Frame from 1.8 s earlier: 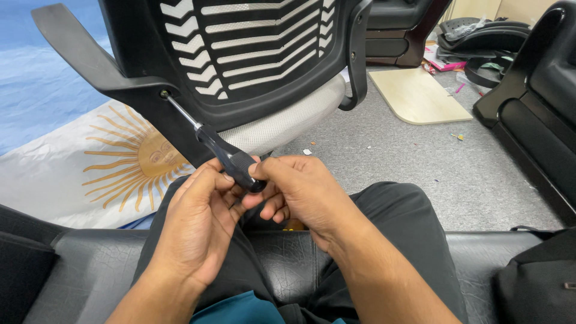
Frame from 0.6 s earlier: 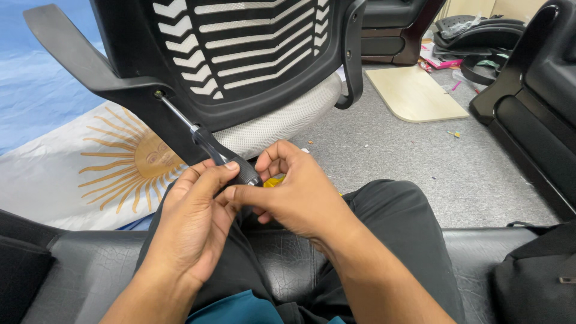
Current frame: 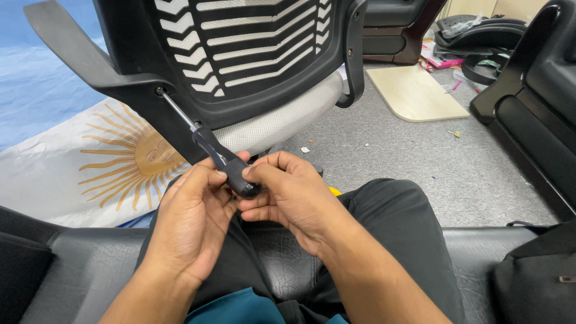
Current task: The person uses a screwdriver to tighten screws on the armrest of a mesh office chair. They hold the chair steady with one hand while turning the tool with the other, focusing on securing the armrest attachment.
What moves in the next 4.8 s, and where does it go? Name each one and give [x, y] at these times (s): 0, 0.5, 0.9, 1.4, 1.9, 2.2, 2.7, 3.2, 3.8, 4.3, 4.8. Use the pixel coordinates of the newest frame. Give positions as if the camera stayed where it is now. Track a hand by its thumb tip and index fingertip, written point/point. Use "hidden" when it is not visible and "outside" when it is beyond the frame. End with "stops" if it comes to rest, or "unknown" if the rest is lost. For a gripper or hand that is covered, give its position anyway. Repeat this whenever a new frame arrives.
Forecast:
black-handled screwdriver: [212, 147] [213, 145] [212, 146] [215, 145] [216, 144] [214, 144] [214, 144] [255, 147] [229, 152] [231, 119] [194, 94]
left hand: [218, 170]/[236, 159] [221, 158]/[217, 151] [214, 164]/[229, 151] [223, 157]/[226, 145] [223, 157]/[229, 145] [219, 156]/[225, 144] [221, 156]/[227, 145] [229, 162]/[238, 151] [137, 92]/[90, 88] [138, 78]/[33, 26] [138, 67]/[123, 63]
right hand: [248, 166]/[250, 173] [227, 190]/[249, 160] [250, 159]/[247, 171] [250, 165]/[245, 172] [250, 164]/[247, 171] [248, 164]/[244, 170] [248, 163]/[245, 170] [258, 149]/[247, 167] [231, 171]/[234, 169] [209, 127]/[224, 148] [177, 96]/[185, 83]

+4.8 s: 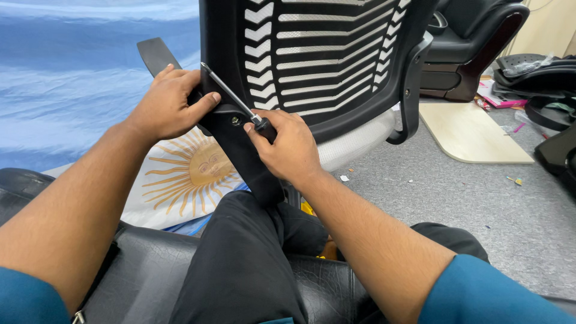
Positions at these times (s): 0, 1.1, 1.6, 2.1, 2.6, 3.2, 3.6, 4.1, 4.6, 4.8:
black-handled screwdriver: [260, 124] [256, 125] [281, 150] [283, 163] [287, 183] [280, 172] [283, 172] [285, 165] stops
left hand: [216, 97]/[203, 93] [223, 100]/[211, 94] [233, 137]/[220, 96] [239, 136]/[211, 94] [246, 152]/[252, 158] [253, 139]/[252, 140] [255, 136]/[253, 137] [256, 128]/[255, 134] stops
right hand: [247, 126]/[253, 114] [241, 130]/[251, 119] [264, 153]/[268, 159] [281, 158]/[272, 176] [292, 187]/[281, 199] [281, 177]/[273, 186] [292, 161]/[278, 178] [288, 188]/[293, 160] [307, 173]/[290, 168] [311, 172]/[293, 168]

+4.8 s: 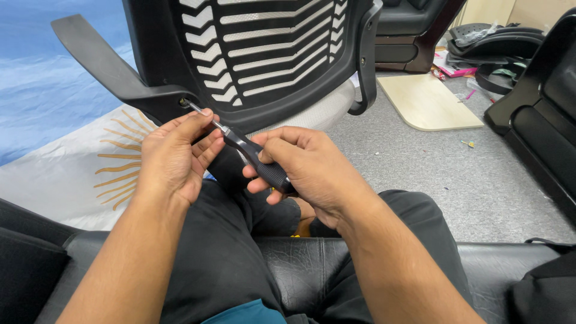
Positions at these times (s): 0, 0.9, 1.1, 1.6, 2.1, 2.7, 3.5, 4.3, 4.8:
left hand: [207, 112]/[206, 115] [204, 110]/[207, 112] [196, 112]/[201, 109] [220, 119]/[223, 130] [209, 127]/[217, 116] [226, 120]/[235, 127] [218, 127]/[221, 121] [217, 124]/[216, 123] [217, 126]/[215, 125]
right hand: [265, 150]/[248, 148] [248, 156]/[258, 134] [272, 146]/[250, 164] [241, 175]/[251, 131] [269, 137]/[247, 157] [232, 165]/[265, 148] [246, 139]/[251, 168] [256, 146]/[250, 156] [261, 147]/[256, 155]

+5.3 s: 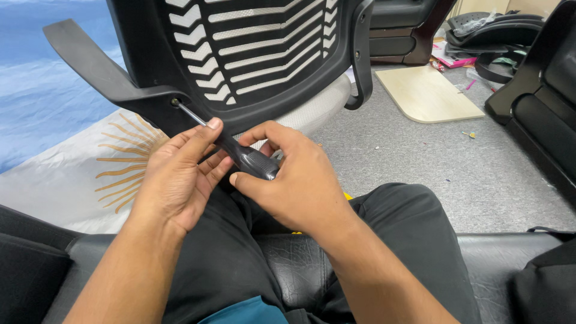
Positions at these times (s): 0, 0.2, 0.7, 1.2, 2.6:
left hand: [213, 124]/[213, 129] [213, 126]/[212, 125] [207, 123]/[215, 126] [221, 135]/[222, 133] [218, 143]/[230, 145]
right hand: [237, 179]/[249, 145] [227, 170]/[251, 133] [245, 174]/[253, 145] [227, 178]/[252, 145] [236, 151]/[242, 192]

